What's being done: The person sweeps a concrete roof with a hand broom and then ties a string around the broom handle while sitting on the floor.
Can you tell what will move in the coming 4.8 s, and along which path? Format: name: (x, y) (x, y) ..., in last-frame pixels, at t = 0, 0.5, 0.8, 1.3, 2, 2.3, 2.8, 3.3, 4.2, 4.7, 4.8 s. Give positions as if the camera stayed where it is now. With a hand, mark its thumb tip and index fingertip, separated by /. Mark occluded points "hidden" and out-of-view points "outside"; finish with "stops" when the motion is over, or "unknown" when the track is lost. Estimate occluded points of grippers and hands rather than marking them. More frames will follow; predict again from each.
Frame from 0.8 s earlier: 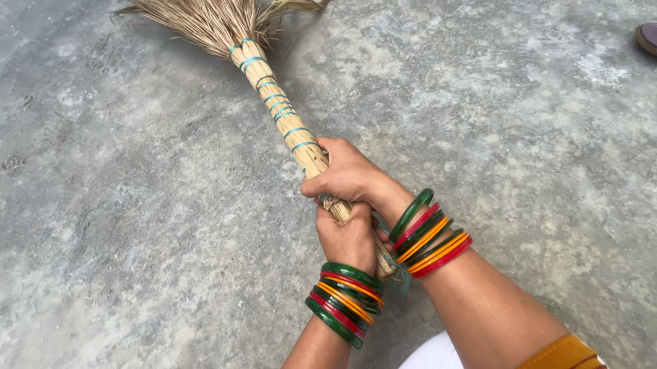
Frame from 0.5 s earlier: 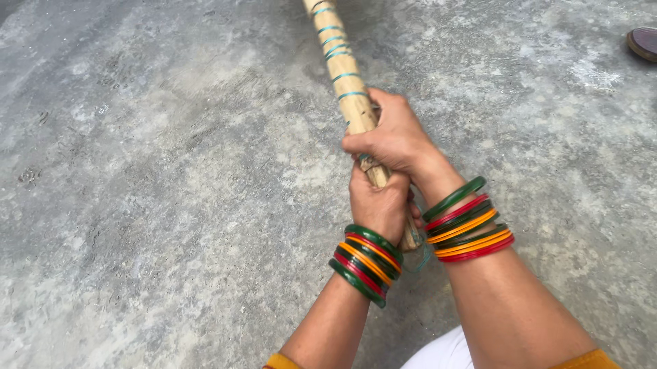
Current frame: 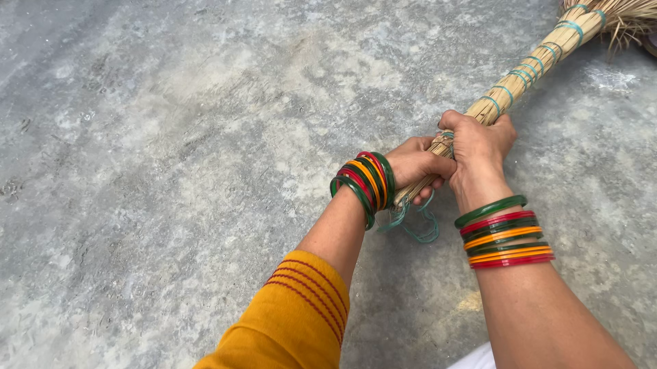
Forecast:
straw hand broom with teal bindings: (530, 70) (414, 73) (289, 136) (245, 130) (532, 55) (479, 76) (309, 117) (214, 164) (502, 64) (367, 98) (337, 110)
left hand: (452, 170)/(448, 168) (425, 189)/(416, 183) (384, 226)/(374, 225) (368, 213)/(351, 203) (465, 162)/(460, 157) (442, 179)/(439, 170) (376, 224)/(364, 211) (332, 245)/(293, 231) (476, 170)/(465, 162) (402, 211)/(382, 189) (390, 217)/(372, 204)
right hand: (448, 117)/(474, 108) (385, 146)/(398, 129) (322, 220)/(314, 189) (298, 219)/(282, 180) (457, 103)/(485, 95) (425, 127)/(452, 114) (321, 203)/(326, 163) (269, 250)/(258, 192) (449, 123)/(466, 113) (361, 176)/(376, 145) (342, 191)/(355, 149)

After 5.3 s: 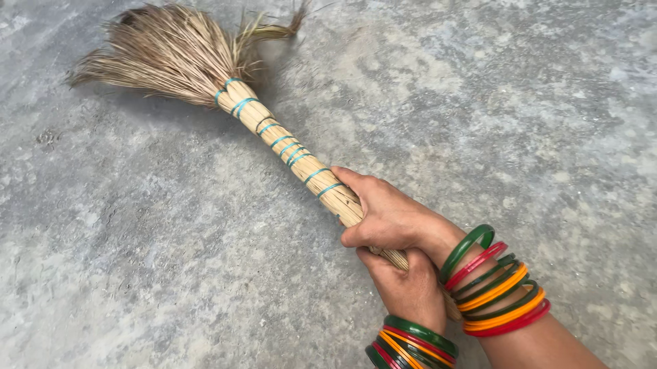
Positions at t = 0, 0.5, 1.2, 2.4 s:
straw hand broom with teal bindings: (289, 151) (461, 18) (510, 80) (387, 51)
left hand: (413, 240)/(370, 222) (476, 177)/(457, 159) (476, 192)/(470, 183) (440, 193)/(417, 169)
right hand: (345, 239)/(327, 168) (424, 128)/(459, 68) (451, 143)/(480, 121) (379, 154)/(401, 83)

